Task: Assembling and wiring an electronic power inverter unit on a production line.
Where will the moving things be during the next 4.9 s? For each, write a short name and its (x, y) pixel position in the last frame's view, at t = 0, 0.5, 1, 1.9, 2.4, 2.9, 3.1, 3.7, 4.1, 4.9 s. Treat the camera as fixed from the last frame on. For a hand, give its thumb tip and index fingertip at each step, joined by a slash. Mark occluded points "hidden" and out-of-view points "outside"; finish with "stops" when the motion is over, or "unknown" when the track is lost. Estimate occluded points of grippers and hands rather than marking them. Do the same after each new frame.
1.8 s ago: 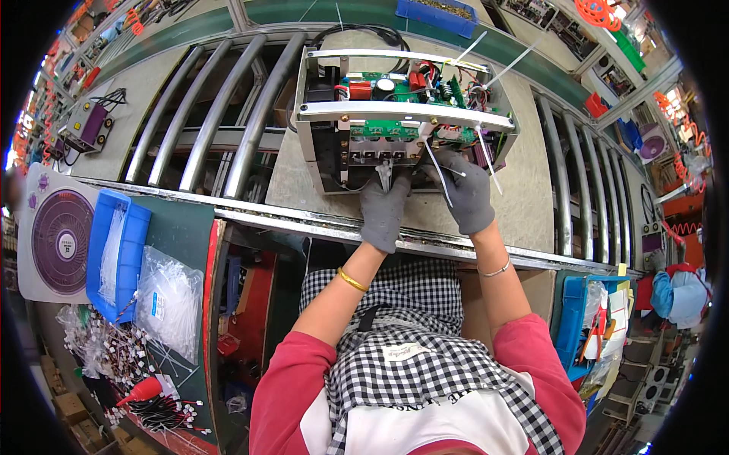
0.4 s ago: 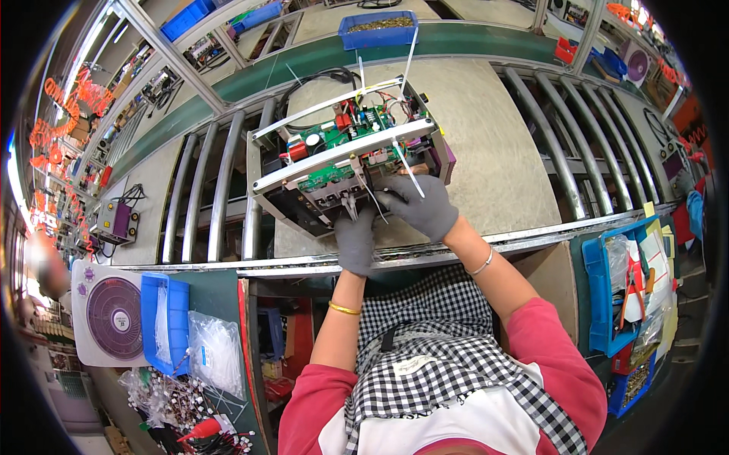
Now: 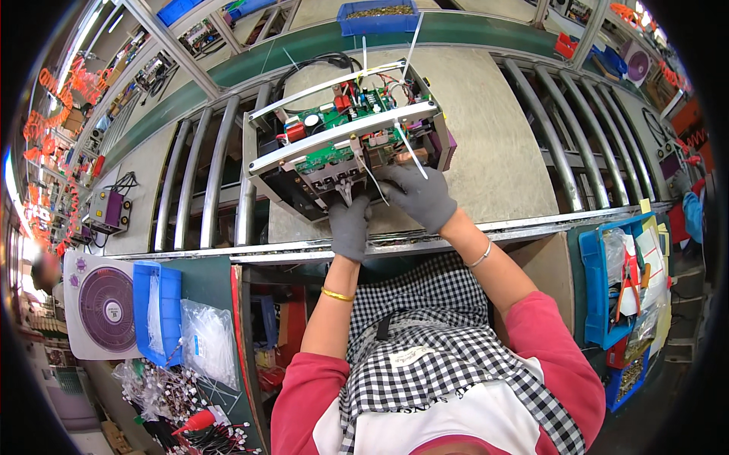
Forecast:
open inverter unit with green circuit board: (347, 142) (347, 142) (347, 142) (347, 142) (347, 142) (347, 142) (347, 142) (371, 135) (377, 134) (371, 127)
bunch of white cable ties: (345, 192) (345, 198) (348, 197) (355, 192) (375, 183) (280, 197) (234, 161) (249, 156) (248, 160) (267, 165)
left hand: (364, 195)/(368, 207) (359, 187)/(364, 199) (360, 186)/(369, 201) (373, 189)/(368, 186) (368, 189)/(364, 168) (284, 172)/(270, 161) (253, 147)/(240, 139) (276, 142)/(264, 130) (280, 147)/(263, 133) (278, 160)/(261, 143)
right hand: (381, 183)/(380, 172) (384, 187)/(381, 176) (383, 189)/(384, 179) (386, 208)/(384, 199) (378, 193)/(376, 188) (359, 188)/(372, 186) (354, 163)/(366, 174) (362, 158)/(379, 164) (363, 175)/(378, 178) (457, 83)/(436, 89)

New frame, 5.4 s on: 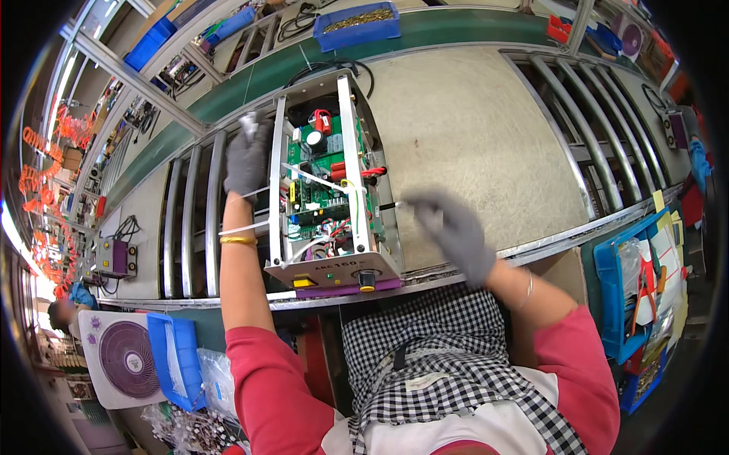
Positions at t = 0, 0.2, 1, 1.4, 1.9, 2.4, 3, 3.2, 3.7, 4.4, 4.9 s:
open inverter unit with green circuit board: (328, 182) (427, 184) (427, 184) (427, 184) (427, 184) (418, 186) (368, 193) (368, 193) (371, 193) (377, 186) (377, 186)
bunch of white cable ties: (249, 124) (161, 214) (334, 287) (388, 297) (406, 251) (383, 250) (346, 255) (350, 257) (359, 252) (364, 243) (370, 273)
left hand: (257, 130)/(254, 120) (181, 195)/(183, 181) (339, 285)/(349, 265) (399, 289)/(393, 274) (428, 249)/(430, 259) (393, 253)/(386, 246) (355, 258)/(345, 253) (356, 259)/(344, 256) (362, 259)/(350, 255) (372, 247)/(362, 242) (380, 261)/(371, 254)
right hand: (418, 215)/(408, 190) (382, 113)/(378, 97) (509, 210)/(509, 203) (434, 254)/(440, 248) (434, 248)/(433, 267) (472, 217)/(470, 208) (439, 233)/(439, 223) (441, 233)/(442, 223) (443, 231)/(443, 223) (414, 241)/(415, 225) (405, 250)/(405, 233)

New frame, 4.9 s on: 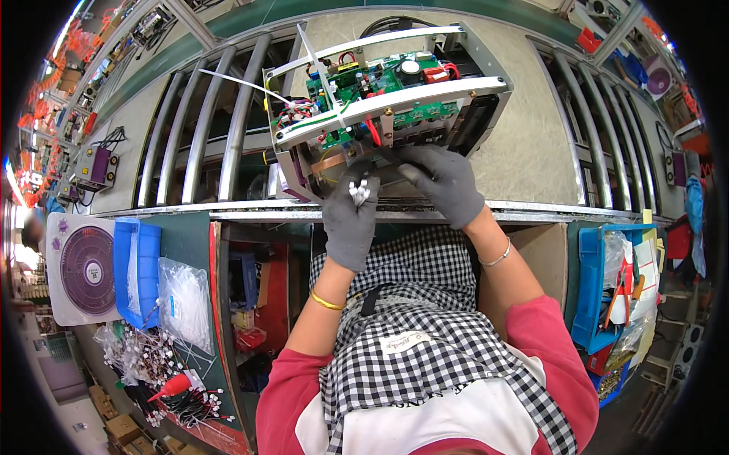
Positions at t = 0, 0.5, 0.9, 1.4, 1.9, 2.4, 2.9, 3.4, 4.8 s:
bunch of white cable ties: (359, 191) (380, 167) (348, 186) (278, 241) (148, 289) (157, 261) (177, 264) (132, 272) (247, 251)
left hand: (372, 179)/(363, 173) (377, 167)/(366, 151) (376, 191)/(384, 202) (302, 245)/(315, 214) (157, 285)/(158, 281) (166, 267)/(168, 267) (176, 273)/(172, 264) (132, 277)/(128, 270) (258, 244)/(264, 233)
right hand: (402, 171)/(404, 156) (387, 177)/(389, 161) (410, 189)/(410, 174) (361, 226)/(361, 214) (357, 201)/(355, 195) (358, 201)/(359, 195) (356, 205)/(355, 197) (354, 209)/(353, 201) (342, 240)/(349, 248)

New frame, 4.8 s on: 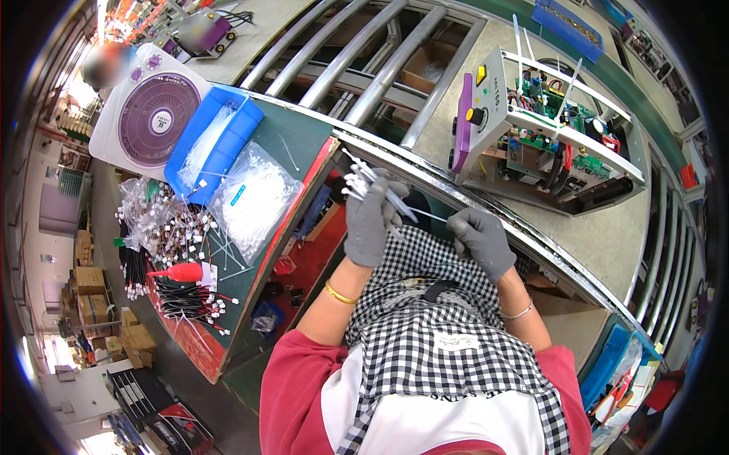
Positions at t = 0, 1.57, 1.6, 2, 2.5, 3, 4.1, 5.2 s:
bunch of white cable ties: (362, 182) (382, 228) (379, 224) (455, 201) (513, 195) (510, 178) (505, 178) (502, 198)
single white cable tie: (426, 214) (382, 182) (399, 180) (506, 221) (566, 208) (570, 198) (555, 184) hidden
left hand: (380, 181)/(387, 174) (400, 230)/(409, 225) (401, 224)/(409, 218) (482, 204)/(487, 204) (541, 197)/(526, 182) (536, 187)/(523, 170) (528, 183)/(517, 167) (523, 197)/(522, 199)
right hand: (454, 221)/(452, 231) (407, 217)/(408, 211) (427, 216)/(428, 210) (522, 240)/(517, 226) (594, 225)/(586, 215) (585, 215)/(586, 205) (560, 196)/(566, 189) (555, 181)/(561, 176)

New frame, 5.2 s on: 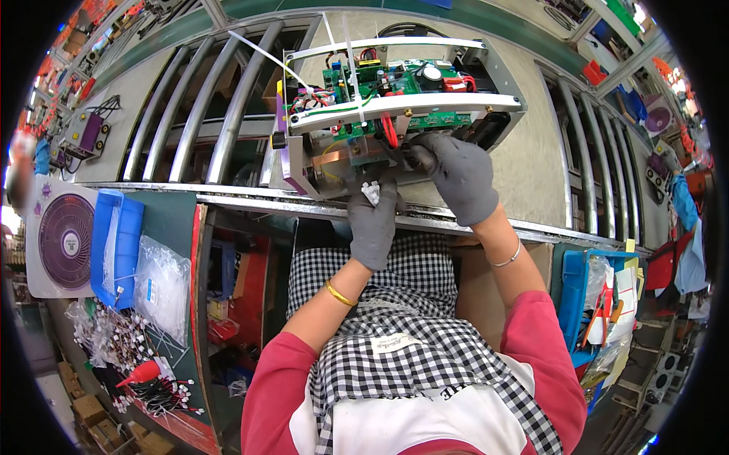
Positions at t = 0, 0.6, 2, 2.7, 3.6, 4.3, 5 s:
bunch of white cable ties: (371, 192) (384, 185) (370, 171) (366, 174) (374, 175) (370, 160) (360, 158)
single white cable tie: hidden hidden hidden (399, 172) (401, 170) (395, 166) (388, 162)
left hand: (392, 181)/(394, 183) (400, 176)/(400, 183) (391, 169)/(392, 177) (381, 163)/(384, 176) (391, 165)/(393, 177) (394, 159)/(373, 146) (388, 158)/(365, 152)
right hand: (415, 152)/(420, 144) (413, 152)/(415, 143) (404, 174)/(409, 165) (411, 177)/(410, 165) (409, 176)/(409, 167) (372, 187)/(377, 176) (387, 171)/(391, 187)

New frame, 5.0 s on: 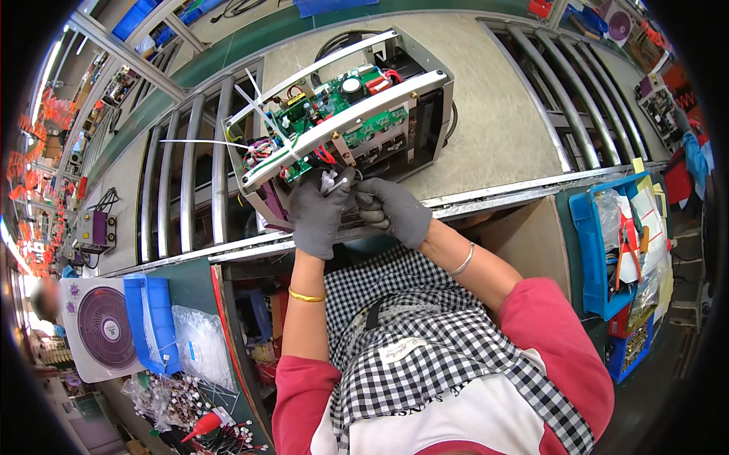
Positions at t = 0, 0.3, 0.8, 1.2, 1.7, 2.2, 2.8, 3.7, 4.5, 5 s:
bunch of white cable ties: (330, 182) (330, 184) (302, 183) (320, 180) (337, 180) (322, 180) (343, 180) (333, 226) (328, 224) (342, 177)
single white cable tie: hidden hidden hidden hidden hidden hidden hidden (334, 206) (337, 178) (356, 189)
left hand: (354, 173)/(335, 174) (353, 176)/(336, 175) (326, 166)/(328, 174) (348, 161)/(344, 159) (362, 166)/(350, 161) (355, 159)/(347, 151) (354, 178)/(340, 161) (341, 200)/(342, 182) (331, 215)/(323, 204) (334, 189)/(326, 169)
right hand: (359, 185)/(367, 198) (355, 189)/(358, 203) (361, 158)/(368, 118) (348, 147)/(348, 108) (349, 141)/(345, 112) (355, 152)/(343, 108) (344, 203)/(334, 163) (386, 175)/(379, 169) (353, 152)/(343, 110) (379, 151)/(374, 134)

